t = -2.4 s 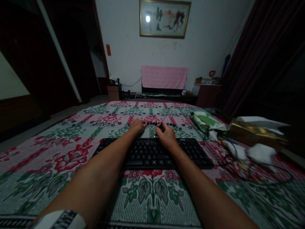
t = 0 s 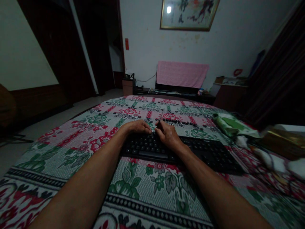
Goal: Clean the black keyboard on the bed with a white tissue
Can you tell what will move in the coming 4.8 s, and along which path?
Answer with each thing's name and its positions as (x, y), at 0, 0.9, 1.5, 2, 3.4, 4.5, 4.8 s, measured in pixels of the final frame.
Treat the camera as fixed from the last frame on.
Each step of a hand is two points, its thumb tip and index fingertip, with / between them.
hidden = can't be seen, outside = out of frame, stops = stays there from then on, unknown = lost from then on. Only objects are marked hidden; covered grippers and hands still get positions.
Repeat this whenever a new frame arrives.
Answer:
small dark screwdriver: (158, 123) (163, 123) (174, 122) (176, 122) (175, 123) (155, 123) (154, 123)
left hand: (150, 134)/(151, 134) (155, 133)/(154, 134) (155, 132)/(154, 134) (158, 123)/(157, 123) (164, 120)/(160, 122) (147, 133)/(146, 133) (147, 133)/(146, 133)
right hand: (157, 129)/(155, 126) (159, 126)/(159, 124) (170, 124)/(170, 123) (172, 125)/(171, 124) (171, 125)/(170, 124) (152, 128)/(152, 125) (151, 129)/(151, 126)

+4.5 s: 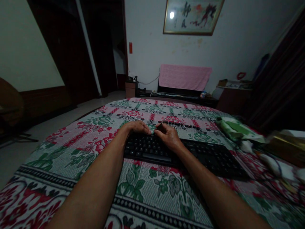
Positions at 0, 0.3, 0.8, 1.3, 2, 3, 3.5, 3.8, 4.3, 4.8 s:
small dark screwdriver: (159, 125) (157, 126) (158, 125) (161, 125) (175, 125) (173, 126) stops
left hand: (151, 135)/(150, 135) (151, 135)/(150, 135) (151, 135)/(150, 136) (151, 136)/(152, 135) (153, 133)/(152, 133) (161, 123)/(159, 122) (163, 122)/(160, 121) (162, 124)/(160, 122) (162, 124)/(159, 123) (151, 128)/(149, 129)
right hand: (156, 131)/(155, 128) (155, 131)/(154, 128) (155, 129)/(155, 127) (157, 128)/(157, 126) (169, 126)/(170, 127) stops

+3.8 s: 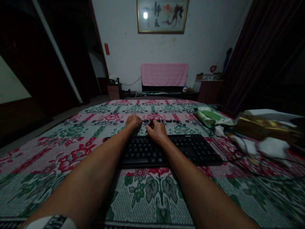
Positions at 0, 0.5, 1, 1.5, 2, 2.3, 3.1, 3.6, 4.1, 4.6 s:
black keyboard: (161, 150) (161, 150) (161, 150) (160, 150) (160, 150) (165, 148) (169, 149) stops
small dark screwdriver: (151, 123) (151, 124) (151, 124) (151, 124) (149, 123) (150, 121) (140, 126) (137, 125) (141, 123) (141, 124)
left hand: (142, 123)/(141, 121) (143, 124)/(140, 123) (129, 130)/(128, 131) (130, 138)/(130, 140) (133, 137)/(131, 140) (138, 136)/(136, 139) (133, 136)/(130, 139) (132, 136)/(129, 139) (133, 137)/(133, 137) (135, 138)/(135, 137)
right hand: (148, 126)/(148, 126) (147, 127)/(148, 126) (147, 127)/(148, 126) (147, 127)/(147, 126) (147, 128)/(147, 127) (147, 126)/(147, 125) (136, 132)/(136, 129) (135, 132)/(134, 129) (138, 128)/(137, 127) (138, 129)/(137, 127)

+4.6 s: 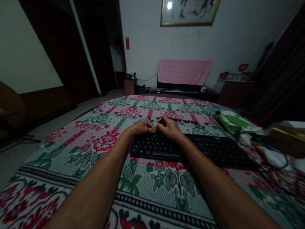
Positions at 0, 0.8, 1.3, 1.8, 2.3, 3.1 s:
small dark screwdriver: (161, 120) (170, 121) (170, 121) (170, 122) (169, 121) (156, 122)
left hand: (155, 133)/(154, 132) (152, 127)/(152, 128) (156, 119)/(155, 118) (158, 120)/(154, 118) (154, 123)/(154, 123) (152, 126)/(153, 125)
right hand: (158, 125)/(157, 123) (166, 123)/(166, 122) (167, 123)/(166, 122) (166, 123)/(166, 122) (165, 123)/(165, 122) (153, 127)/(152, 125)

